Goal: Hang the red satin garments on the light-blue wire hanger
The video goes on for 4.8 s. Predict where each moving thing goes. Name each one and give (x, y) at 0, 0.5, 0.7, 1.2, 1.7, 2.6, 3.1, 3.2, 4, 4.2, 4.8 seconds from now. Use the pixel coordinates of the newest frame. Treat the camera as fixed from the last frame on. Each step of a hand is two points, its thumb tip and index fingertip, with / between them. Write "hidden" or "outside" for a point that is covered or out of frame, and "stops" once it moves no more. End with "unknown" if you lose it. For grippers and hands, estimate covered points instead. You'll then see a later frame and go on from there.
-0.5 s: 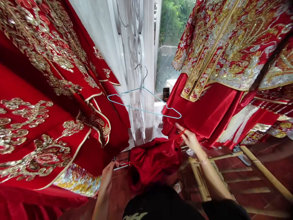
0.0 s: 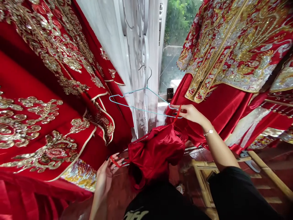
red satin dress: (155, 153) (146, 157) (140, 153) (142, 151) (146, 150) (148, 154) (145, 154) (145, 154) (145, 150) (143, 145) (144, 143)
light-blue wire hanger: (145, 103) (152, 103) (154, 103) (151, 106) (149, 104) stops
left hand: (111, 158)/(114, 156) (107, 136)/(117, 134) (102, 113)/(112, 113) (122, 90)/(128, 102) (127, 141)/(128, 144) (124, 151)/(120, 152) (109, 143)/(108, 144) (111, 141)/(111, 139) (106, 123)/(99, 124) unknown

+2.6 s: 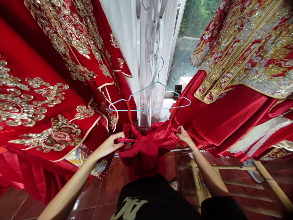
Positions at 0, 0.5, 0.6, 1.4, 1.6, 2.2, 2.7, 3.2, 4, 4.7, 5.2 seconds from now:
red satin dress: (148, 149) (146, 148) (146, 148) (146, 144) (144, 139) (146, 137) (155, 138) (159, 142) (145, 137) (151, 137) (152, 134)
left hand: (125, 142)/(121, 143) (112, 133)/(111, 133) (114, 132)/(114, 130) (110, 113)/(104, 113) unknown
right hand: (175, 134)/(176, 130) (179, 127)/(178, 130) (177, 132)/(178, 132) (189, 126)/(186, 124) (181, 122)/(184, 114) (183, 117)/(192, 108) (191, 118)/(196, 110) (187, 107)/(185, 99) (178, 104)/(176, 101) (180, 109)/(179, 99) (185, 109)/(172, 104)

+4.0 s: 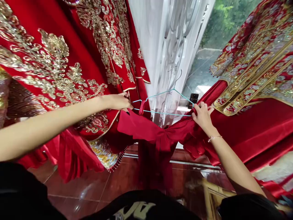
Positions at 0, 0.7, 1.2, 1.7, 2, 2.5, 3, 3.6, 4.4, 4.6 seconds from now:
red satin dress: (157, 141) (163, 140) (163, 138) (165, 137) (169, 139) (164, 138) (160, 131) (167, 132) (173, 140) (168, 137)
right hand: (193, 113)/(191, 109) (195, 118)/(195, 107) (200, 119)/(187, 112) (197, 113)/(191, 112) (199, 102)/(199, 105) (223, 102)/(212, 96) (188, 126)/(187, 120) (194, 106)/(190, 105) (199, 109)/(202, 117) (197, 111)/(200, 116)

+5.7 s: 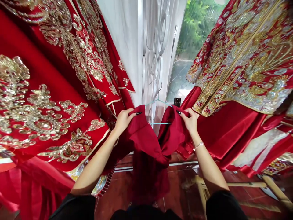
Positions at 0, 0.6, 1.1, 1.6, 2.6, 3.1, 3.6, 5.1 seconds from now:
red satin dress: (153, 150) (156, 149) (157, 148) (156, 146) (155, 149) (155, 147) (156, 155) (158, 169)
left hand: (136, 112)/(135, 114) (145, 115)/(144, 98) (134, 118)/(136, 102) (133, 115)/(134, 101) (132, 117)/(135, 106) (130, 113)/(131, 105) (142, 122)/(146, 120) (129, 138)/(137, 136)
right hand: (180, 111)/(183, 115) (170, 116)/(173, 104) (176, 117)/(174, 107) (182, 114)/(180, 110) (179, 119)/(184, 105) (187, 115)/(186, 117) (185, 139)/(188, 140) (184, 162)/(188, 151)

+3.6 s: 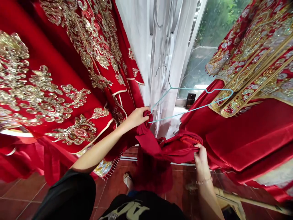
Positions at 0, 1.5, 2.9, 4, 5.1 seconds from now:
red satin dress: (158, 153) (159, 168) (147, 175) (154, 171) (156, 177)
left hand: (147, 116)/(151, 114) (132, 131)/(140, 129) (121, 162)/(124, 162) (159, 169)/(156, 169) (142, 166)/(149, 158)
right hand: (194, 140)/(198, 143) (190, 166)/(196, 154) unknown

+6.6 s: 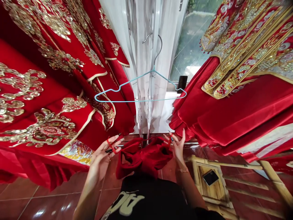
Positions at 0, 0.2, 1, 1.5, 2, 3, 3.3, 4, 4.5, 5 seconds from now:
red satin dress: (145, 158) (145, 153) (146, 142) (141, 139) (142, 144) (149, 142) (149, 140) (151, 138) (152, 137) (145, 136)
light-blue wire hanger: (146, 89) (146, 89) (146, 89) (154, 92) stops
left hand: (110, 149)/(115, 139) (101, 149)/(103, 137) (103, 107)/(99, 99) (85, 85)/(95, 80) (117, 78)/(115, 83) (123, 136)/(120, 137) (117, 135)/(114, 138) (118, 135)/(120, 133) (117, 132)/(118, 132) (92, 100)/(92, 100)
right hand: (172, 139)/(182, 130) (184, 134)/(201, 124) (183, 102)/(186, 78) (185, 98)/(183, 96) (181, 98)/(179, 97) (189, 118)/(185, 117) (188, 112)/(190, 101) (191, 91)/(193, 84) (188, 88)/(187, 83) (185, 96)/(183, 94)

